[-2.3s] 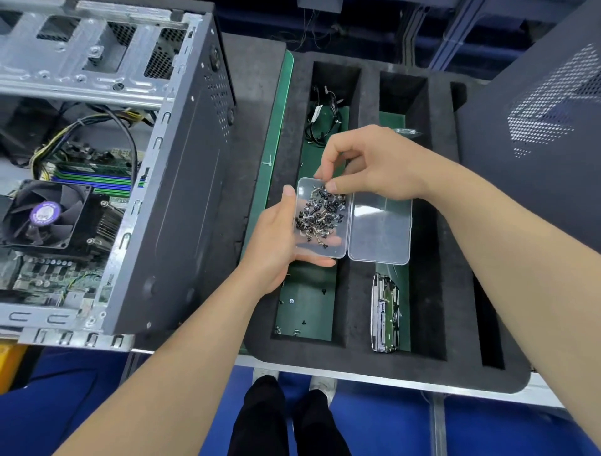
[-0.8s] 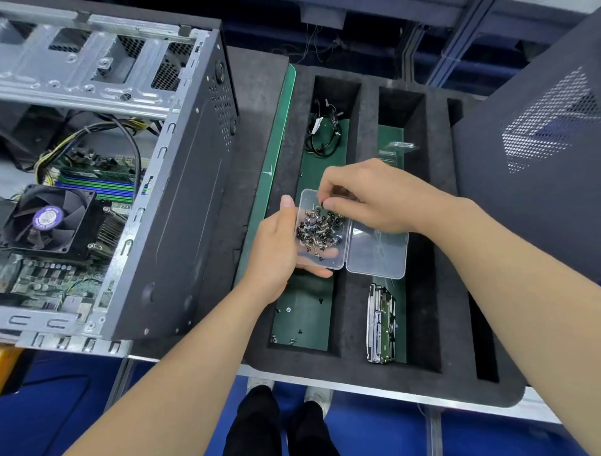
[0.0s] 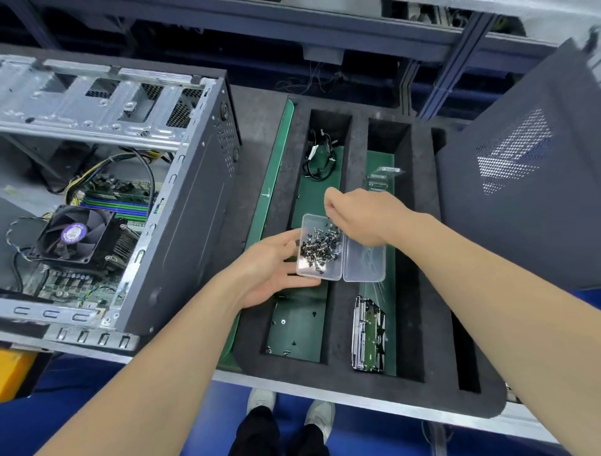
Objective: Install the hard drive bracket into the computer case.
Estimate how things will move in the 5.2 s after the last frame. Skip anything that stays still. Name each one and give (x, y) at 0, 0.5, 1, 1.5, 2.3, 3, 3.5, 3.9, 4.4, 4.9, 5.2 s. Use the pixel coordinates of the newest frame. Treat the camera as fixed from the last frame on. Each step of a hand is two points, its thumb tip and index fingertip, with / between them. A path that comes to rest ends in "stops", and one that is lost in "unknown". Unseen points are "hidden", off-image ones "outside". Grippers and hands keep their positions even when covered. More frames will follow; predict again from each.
clear plastic screw box: (341, 251) (348, 253) (357, 253) (363, 248) (357, 250) (320, 255) (313, 269) stops
left hand: (300, 248)/(320, 233) (314, 274)/(328, 250) (324, 273)/(333, 260) (305, 272)/(323, 268) (304, 266)/(316, 261) (299, 250)/(286, 249) (292, 254)/(288, 256) (296, 232)/(295, 230) (211, 101)/(221, 88) outside outside
right hand: (330, 207)/(340, 212) (335, 208)/(344, 208) (348, 206)/(352, 201) (359, 203)/(367, 200) (353, 205)/(362, 204) (317, 206)/(320, 203) (313, 226)/(313, 219) (318, 193)/(319, 204) (226, 107)/(228, 127) outside outside

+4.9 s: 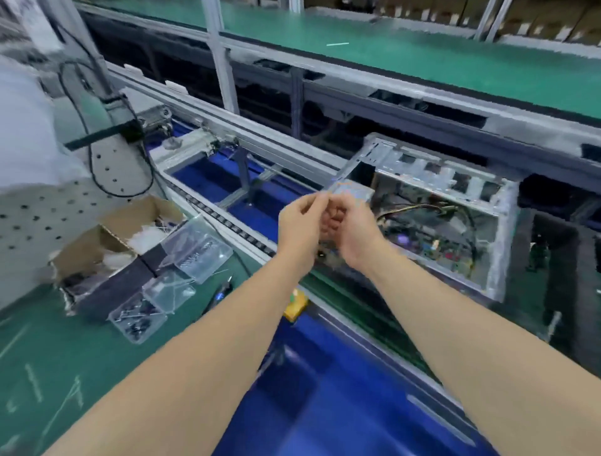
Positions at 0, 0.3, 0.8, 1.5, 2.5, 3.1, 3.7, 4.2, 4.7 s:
black electric screwdriver: (218, 297) (218, 297) (203, 326) (276, 331) (353, 374) (342, 351) (347, 355) (342, 348) (345, 348)
left hand: (326, 198)/(336, 203) (206, 268)/(211, 278) (210, 281)/(213, 284) (284, 246)/(290, 259) (374, 293)/(380, 304) (377, 293)/(386, 292) stops
right hand: (326, 203)/(319, 213) (212, 277)/(210, 281) (219, 284)/(230, 292) (281, 280)/(283, 287) (371, 321)/(355, 333) (322, 357)/(347, 317) (329, 359)/(350, 320) (325, 350)/(346, 314) (330, 353)/(349, 314)

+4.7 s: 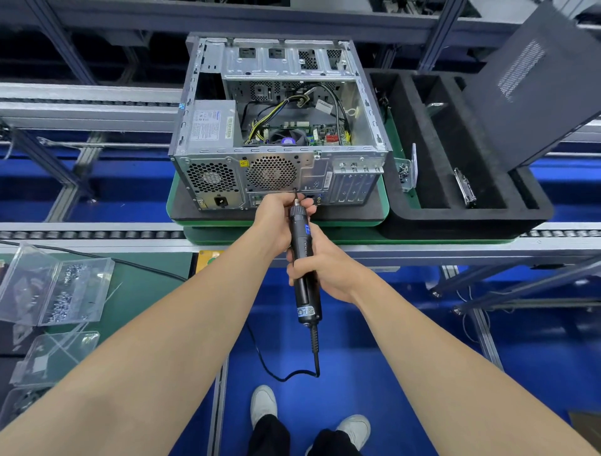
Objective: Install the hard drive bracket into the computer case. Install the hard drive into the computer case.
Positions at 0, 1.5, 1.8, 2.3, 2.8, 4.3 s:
black electric screwdriver: (303, 265) (80, 388) (86, 371) (80, 374) (84, 342) hidden
left hand: (300, 201)/(303, 200) (107, 364)/(109, 351) (111, 349)/(110, 339) (101, 328)/(94, 315) (167, 198)/(170, 192) (468, 168)/(457, 176)
right hand: (291, 279)/(285, 236) (110, 349)/(108, 340) (118, 342)/(125, 332) (128, 326)/(122, 330) (185, 210)/(175, 214) (470, 172)/(470, 178)

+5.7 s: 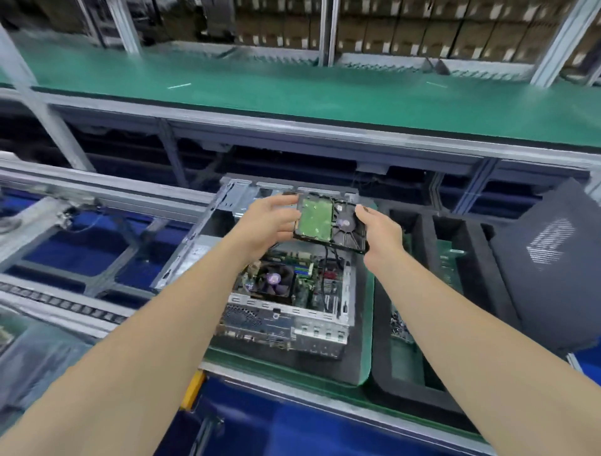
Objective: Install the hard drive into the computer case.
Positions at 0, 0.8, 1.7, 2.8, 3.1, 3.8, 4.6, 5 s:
hard drive with green circuit board: (331, 223) (281, 258) (269, 248) (316, 249) (316, 250) (321, 245) (319, 233) (325, 234)
left hand: (302, 216)/(297, 203) (277, 252)/(281, 254) (271, 240)/(275, 243) (313, 238)/(319, 244) (311, 240)/(315, 240) (315, 238)/(316, 239) (306, 237)/(307, 233) (306, 238)/(305, 235)
right hand: (354, 208)/(358, 209) (321, 247)/(312, 252) (306, 279)/(312, 264) (298, 277)/(306, 277) (302, 280)/(309, 284) (327, 249)/(336, 264) (324, 240)/(334, 244) (327, 242)/(327, 244)

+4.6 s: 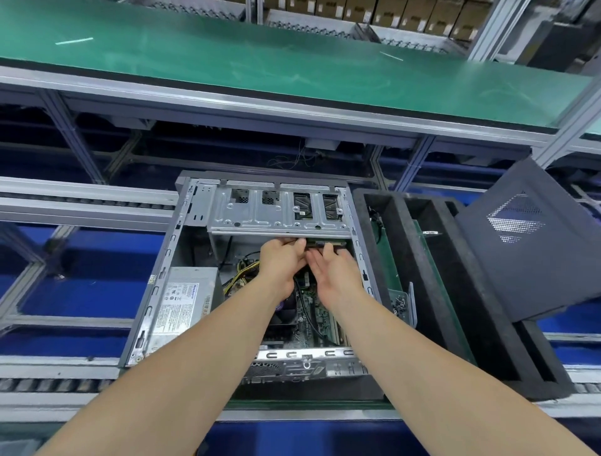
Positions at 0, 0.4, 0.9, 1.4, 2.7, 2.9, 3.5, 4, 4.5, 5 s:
left hand: (303, 245)/(303, 240) (303, 247)/(298, 242) (298, 246)/(310, 246) (417, 232)/(431, 236) (381, 299)/(397, 300) (382, 299)/(394, 300) (384, 297)/(399, 298) (382, 295)/(390, 297) (384, 289)/(392, 281) (426, 214)/(428, 211)
right hand: (325, 247)/(331, 247) (327, 248)/(325, 250) (313, 243)/(305, 248) (420, 223)/(415, 235) (397, 301)/(391, 294) (395, 304)/(391, 294) (397, 314)/(394, 301) (396, 303)/(395, 298) (399, 287)/(395, 279) (416, 214)/(427, 215)

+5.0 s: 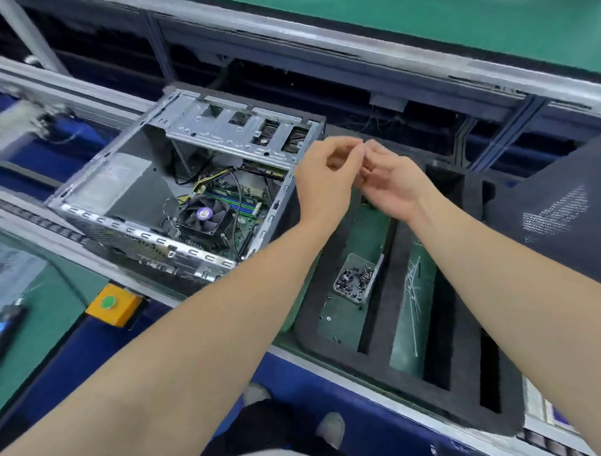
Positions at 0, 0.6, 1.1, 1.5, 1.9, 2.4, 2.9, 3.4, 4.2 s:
black electric screwdriver: (6, 329) (6, 329) (6, 329) (6, 365) outside (72, 268) (197, 261) (240, 186) (312, 88)
left hand: (358, 151)/(361, 146) outside outside outside outside (48, 136)/(65, 139) (179, 125)/(195, 129) (239, 87)/(259, 97) (284, 112)/(298, 117)
right hand: (359, 154)/(370, 156) outside outside outside/(18, 316) outside (4, 174)/(46, 194) (157, 161)/(176, 184) (231, 105)/(223, 137) (283, 98)/(280, 82)

